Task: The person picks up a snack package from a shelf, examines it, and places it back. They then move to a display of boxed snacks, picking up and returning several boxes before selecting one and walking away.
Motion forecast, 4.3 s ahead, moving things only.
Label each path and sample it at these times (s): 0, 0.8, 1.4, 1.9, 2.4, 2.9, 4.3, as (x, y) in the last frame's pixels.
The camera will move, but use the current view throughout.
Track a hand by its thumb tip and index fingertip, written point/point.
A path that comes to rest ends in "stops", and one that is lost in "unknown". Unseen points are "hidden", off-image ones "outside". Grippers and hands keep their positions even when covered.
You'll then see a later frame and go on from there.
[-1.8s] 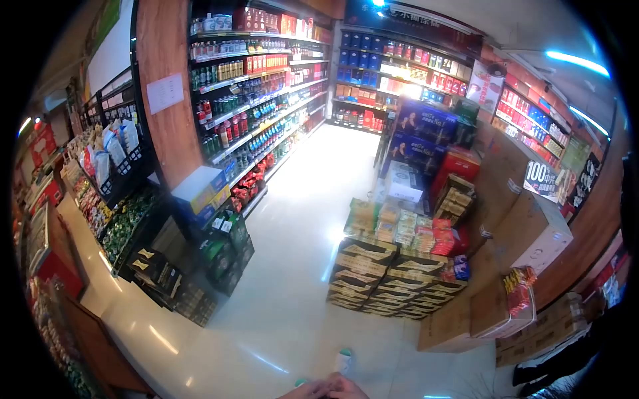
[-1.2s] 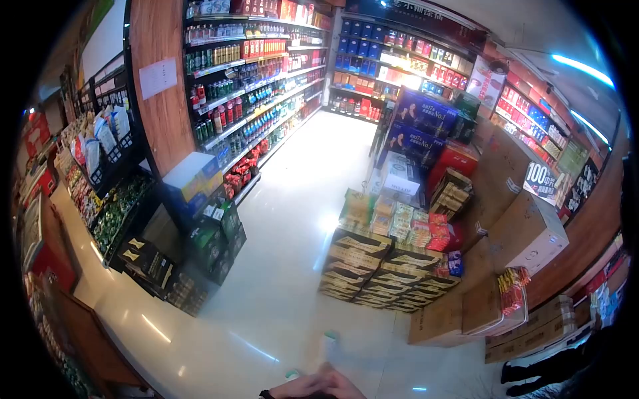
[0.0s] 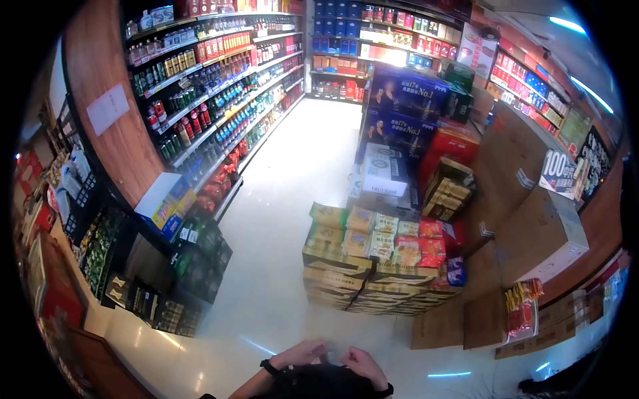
green-edged yellow cracker packet: (326, 234) (326, 234) (326, 234) (326, 235) (318, 242) (308, 248) (316, 365)
left hand: (324, 353)/(325, 352) (300, 306)/(300, 305) (304, 241)/(307, 238) (307, 236)/(307, 241) (304, 238)/(302, 240) (296, 251)/(292, 252) (316, 376)/(313, 376)
right hand: (339, 357)/(346, 359) (313, 293)/(318, 281) (304, 249)/(315, 233) (309, 256)/(314, 249) (304, 269)/(303, 257) (300, 265)/(301, 251) (322, 356)/(322, 351)

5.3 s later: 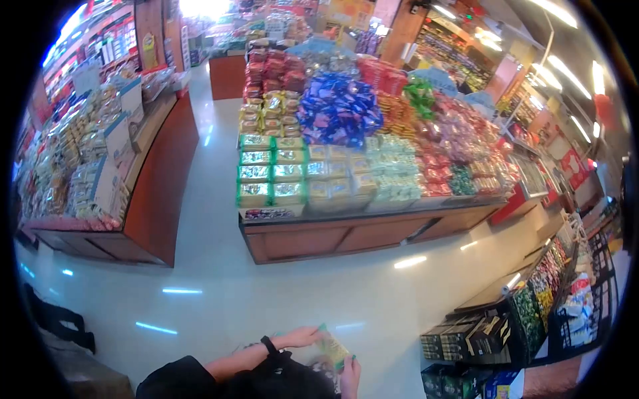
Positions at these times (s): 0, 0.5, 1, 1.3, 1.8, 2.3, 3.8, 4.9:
green-edged yellow cracker packet: (332, 348) (352, 299) (349, 257) (330, 222) (291, 186) stops
left hand: (325, 333)/(324, 335) (337, 281)/(334, 289) (329, 252)/(327, 258) (311, 220)/(309, 223) (280, 195)/(276, 191) (277, 196)/(278, 178) (280, 193)/(279, 172) (282, 191)/(278, 172)
right hand: (345, 357)/(338, 357) (368, 302)/(359, 307) (369, 248)/(363, 260) (342, 224)/(338, 229) (299, 182)/(308, 181) (299, 190)/(309, 191) (282, 172)/(292, 162) (286, 202)/(292, 186)

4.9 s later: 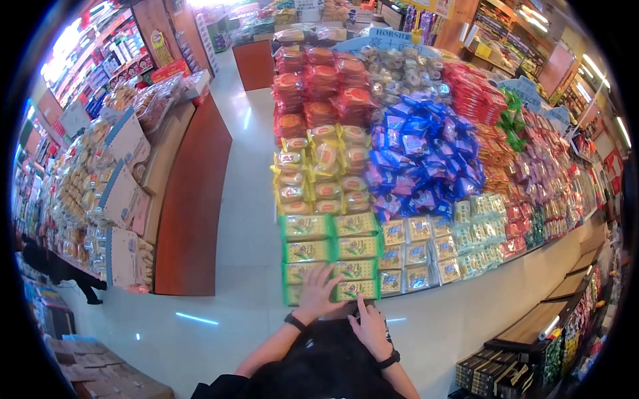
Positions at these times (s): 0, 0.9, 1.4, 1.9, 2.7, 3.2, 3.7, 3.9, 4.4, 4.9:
left hand: (346, 303)/(340, 276) (345, 302)/(341, 276) (345, 301)/(341, 278) (345, 302)/(341, 274) (338, 312)/(332, 296) (313, 318)/(305, 293) (312, 312)/(306, 290) (314, 307)/(309, 278) (318, 291)/(304, 257) (318, 280)/(301, 255)
right hand: (351, 318)/(360, 296) (347, 276)/(361, 252) (349, 256)/(356, 248) (365, 295)/(369, 284) (348, 314)/(360, 291) (345, 319)/(361, 291) (350, 315)/(361, 293) (353, 303)/(361, 285) (348, 276)/(368, 249) (350, 252)/(364, 241)

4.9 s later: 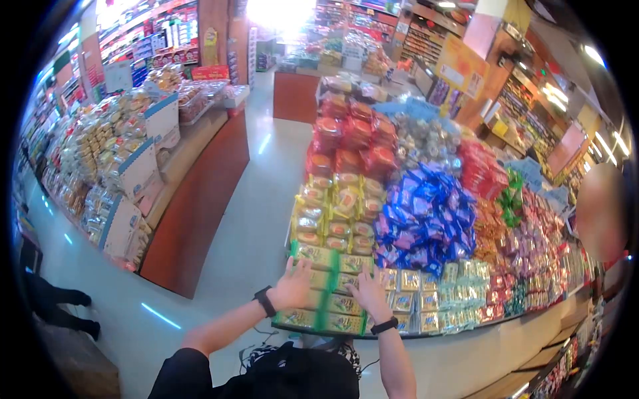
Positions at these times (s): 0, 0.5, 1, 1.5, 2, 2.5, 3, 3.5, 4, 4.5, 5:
left hand: (313, 304)/(303, 279) (313, 300)/(313, 283) (308, 332)/(309, 312) (305, 328)/(308, 310) (314, 330)/(308, 308) (324, 357)/(330, 347) (331, 358)/(337, 353) (323, 372)/(331, 363) outside outside outside
right hand: (347, 287)/(361, 280) (350, 281)/(368, 260) (357, 274)/(365, 256) (355, 274)/(365, 256) (373, 272)/(382, 260) (330, 357)/(330, 353) (330, 361)/(329, 358) (323, 372)/(323, 365) outside outside outside

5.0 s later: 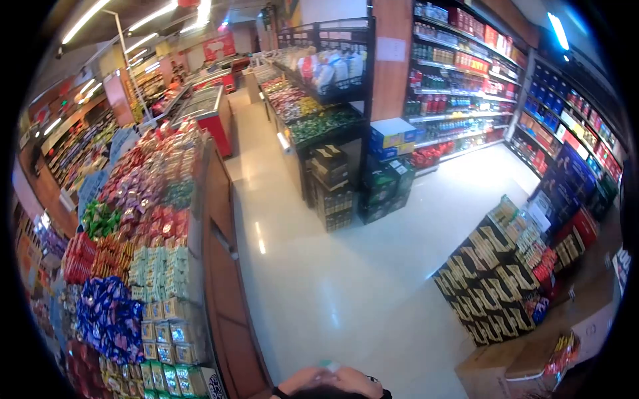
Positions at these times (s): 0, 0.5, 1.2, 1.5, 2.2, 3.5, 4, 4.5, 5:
left hand: (328, 380)/(333, 374) (321, 394)/(326, 386) (332, 391)/(338, 383) (364, 370)/(368, 364) (438, 332)/(438, 333) (465, 238)/(463, 239) (497, 205)/(497, 201) (502, 203)/(499, 199) (503, 199)/(500, 201)
right hand: (325, 381)/(328, 379) (317, 392)/(319, 388) (326, 391)/(331, 389) (373, 368)/(374, 367) (440, 327)/(438, 333) (488, 230)/(489, 226) (505, 206)/(513, 202) stops

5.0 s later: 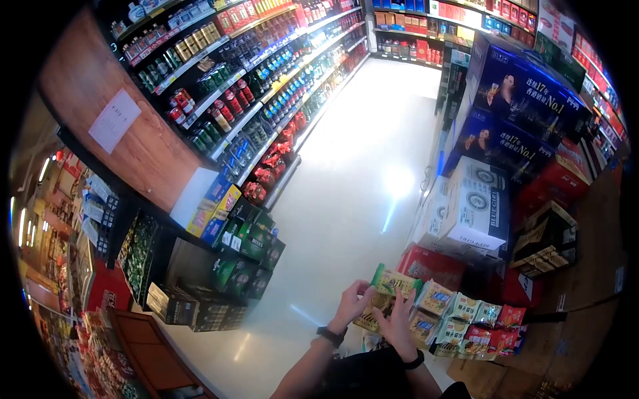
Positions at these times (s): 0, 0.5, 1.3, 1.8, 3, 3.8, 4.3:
green-edged yellow cracker packet: (395, 284) (393, 287) (376, 299) (349, 331) outside outside outside
left hand: (373, 288)/(370, 285) (374, 294)/(371, 286) (356, 308)/(355, 300) (333, 345)/(330, 336) outside outside outside
right hand: (376, 310)/(400, 287) (375, 315)/(398, 291) (371, 319)/(401, 292) (367, 330)/(375, 308) outside outside outside

